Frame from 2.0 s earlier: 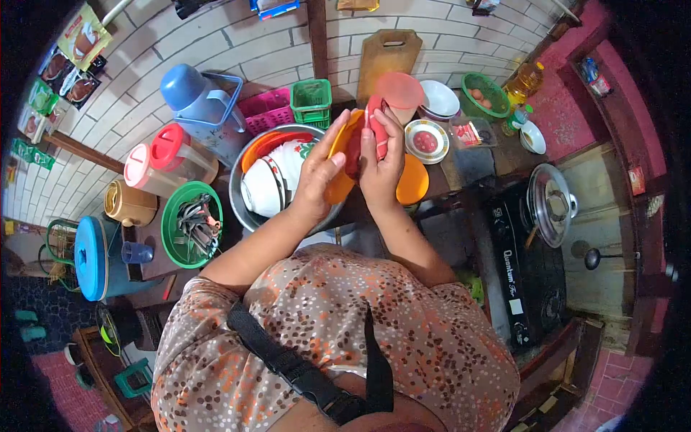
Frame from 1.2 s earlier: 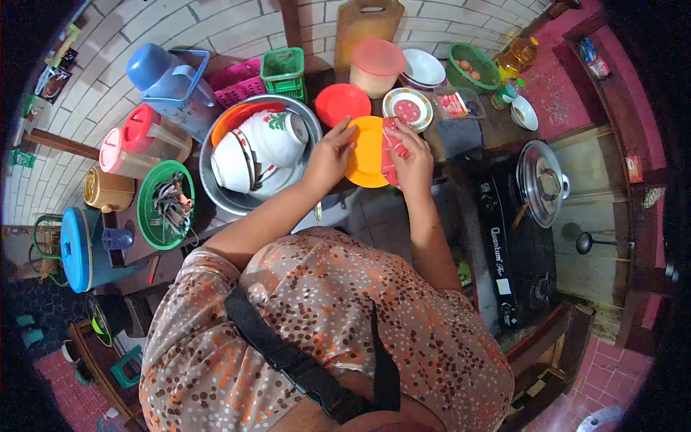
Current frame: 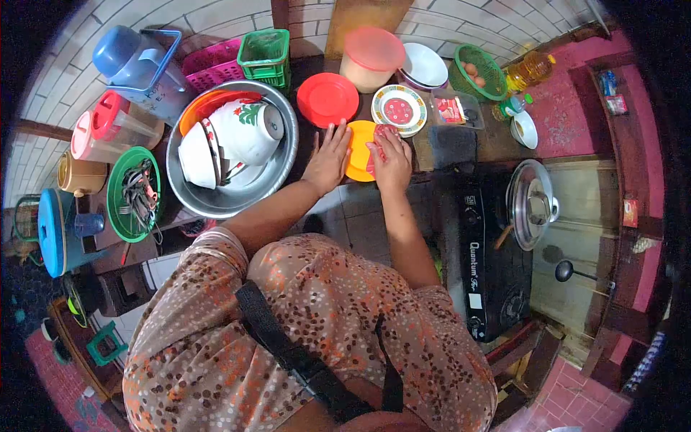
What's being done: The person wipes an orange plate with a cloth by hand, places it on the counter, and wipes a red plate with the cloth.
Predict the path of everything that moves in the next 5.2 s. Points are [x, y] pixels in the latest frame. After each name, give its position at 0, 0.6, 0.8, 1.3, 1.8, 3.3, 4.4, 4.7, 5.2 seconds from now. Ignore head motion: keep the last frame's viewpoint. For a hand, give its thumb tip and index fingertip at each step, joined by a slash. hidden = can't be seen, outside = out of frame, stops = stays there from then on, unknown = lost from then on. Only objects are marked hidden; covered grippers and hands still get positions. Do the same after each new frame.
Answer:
red cloth with white stripes: [379, 147] [370, 146] [361, 146] [258, 128] [260, 120] [268, 112] [293, 82] [243, 111] [253, 102]
red plastic plate: [222, 102] [222, 102] [222, 102] [222, 102] [213, 106] [235, 76] [239, 100] [259, 75] [220, 87]
left hand: [347, 154]/[349, 128] [344, 167]/[347, 139] [302, 165]/[311, 132] [226, 106]/[221, 74] [210, 117]/[212, 86] [191, 161]/[244, 37] [154, 144]/[220, 31] [171, 134]/[229, 38] [145, 126]/[197, 35]
right hand: [372, 145]/[378, 136] [368, 151]/[366, 136] [363, 129]/[363, 114] [251, 99]/[251, 84] [258, 94]/[261, 82] [259, 122]/[256, 72] [285, 80]/[298, 25] [232, 139]/[223, 77] [249, 105]/[241, 58]

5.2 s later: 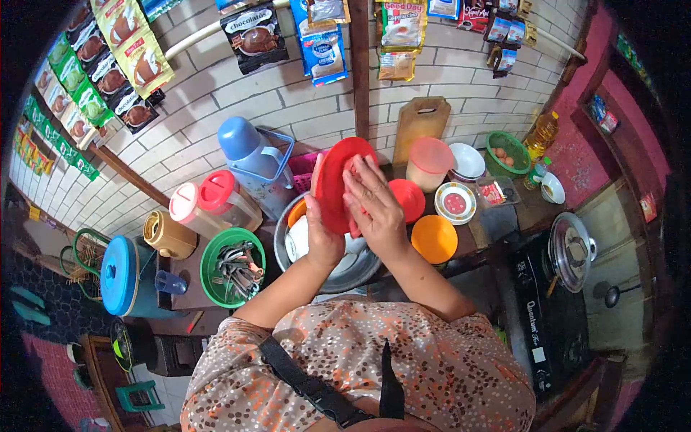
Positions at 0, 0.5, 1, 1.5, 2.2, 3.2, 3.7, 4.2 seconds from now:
red cloth with white stripes: [352, 194] [360, 184] [382, 164] [376, 173] [368, 200] [352, 241] [353, 225] [354, 198]
red plastic plate: [339, 184] [341, 187] [364, 195] [362, 203] [360, 219] [341, 220] stops
left hand: [303, 195]/[319, 155] [305, 196]/[325, 156] [342, 226]/[355, 168] [355, 227]/[357, 181] [355, 242]/[354, 208] [338, 241]/[338, 206] unknown
right hand: [349, 197]/[346, 171] [359, 187]/[355, 160] [373, 176]/[383, 148] [373, 182]/[379, 155] [369, 203]/[371, 183] [350, 227]/[351, 204] [347, 218]/[346, 195] [356, 202]/[359, 181]

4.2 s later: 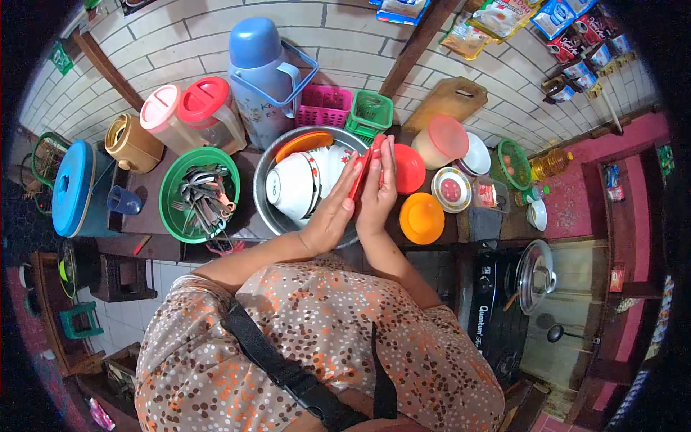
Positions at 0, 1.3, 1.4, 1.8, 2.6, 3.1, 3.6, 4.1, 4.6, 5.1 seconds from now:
red cloth with white stripes: [374, 157] [380, 154] [358, 195] [369, 191] [416, 189] [359, 233] [397, 194] [391, 200] [404, 166] [388, 199]
red plastic plate: [361, 175] [367, 168] [362, 161] [365, 154] [386, 158] [365, 170] [373, 186] [381, 186] [386, 198] [376, 192]
left hand: [350, 201]/[361, 163] [354, 195]/[367, 155] [354, 189]/[364, 147] [349, 178]/[365, 138] [356, 167]/[362, 126] [375, 229]/[351, 105] [376, 239]/[374, 140] [366, 232]/[386, 146] [368, 256]/[400, 175] unknown
right hand: [376, 162]/[385, 139] [381, 159]/[391, 137] [371, 167]/[379, 141] [351, 177]/[374, 143] [419, 168]/[440, 140] [377, 182]/[367, 154] [380, 201]/[402, 170] [396, 228]/[396, 188] [406, 190]/[410, 158] [395, 211]/[407, 172]

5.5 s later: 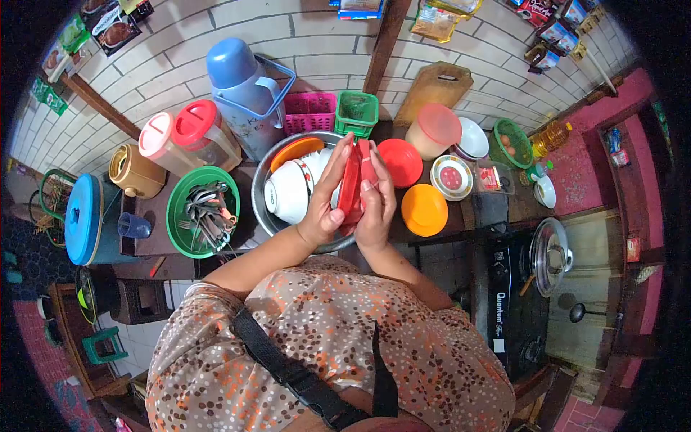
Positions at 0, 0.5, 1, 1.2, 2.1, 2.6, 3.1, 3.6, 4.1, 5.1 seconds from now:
red cloth with white stripes: [365, 181] [360, 178] [344, 199] [348, 193] [343, 196] [359, 177] [341, 200] [342, 178] [351, 180] [358, 176]
red plastic plate: [349, 184] [349, 179] [342, 156] [349, 156] [334, 161] [343, 175] [325, 156] [341, 154] [331, 166] [345, 174]
left hand: [337, 214]/[350, 145] [340, 204]/[339, 141] [330, 177]/[336, 119] [336, 184]/[348, 132] [319, 169]/[332, 128] [329, 187]/[342, 133] [297, 167]/[309, 117] [318, 167]/[352, 143] [301, 171]/[332, 134] [330, 190]/[348, 139]
right hand: [367, 184]/[367, 154] [367, 163]/[362, 144] [356, 193]/[356, 170] [355, 179]/[356, 158] [350, 182]/[346, 164] [365, 152]/[360, 135] [353, 187]/[351, 164] [350, 174]/[348, 147] [363, 156]/[362, 134] [370, 155]/[368, 133]

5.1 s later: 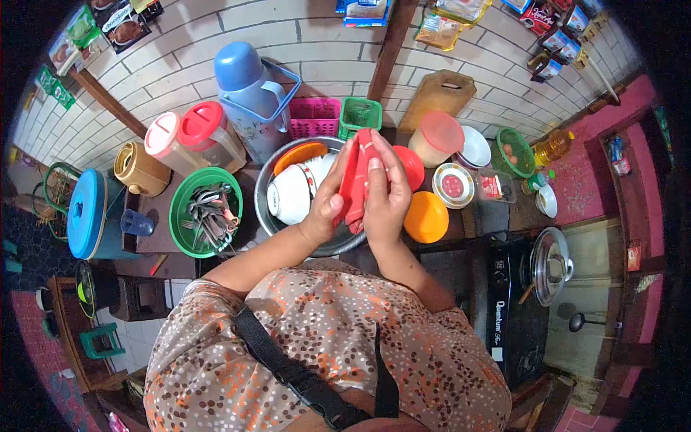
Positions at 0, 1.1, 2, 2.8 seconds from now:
red cloth with white stripes: [362, 181] [358, 193] [404, 218] [397, 188]
red plastic plate: [349, 179] [350, 187] [383, 178] [373, 173]
left hand: [334, 194]/[353, 145] [345, 187]/[354, 137] [373, 161]/[360, 125] [360, 170]/[371, 130]
right hand: [374, 161]/[373, 139] [369, 180]/[369, 156] [412, 184]/[421, 165] [383, 185]/[404, 162]

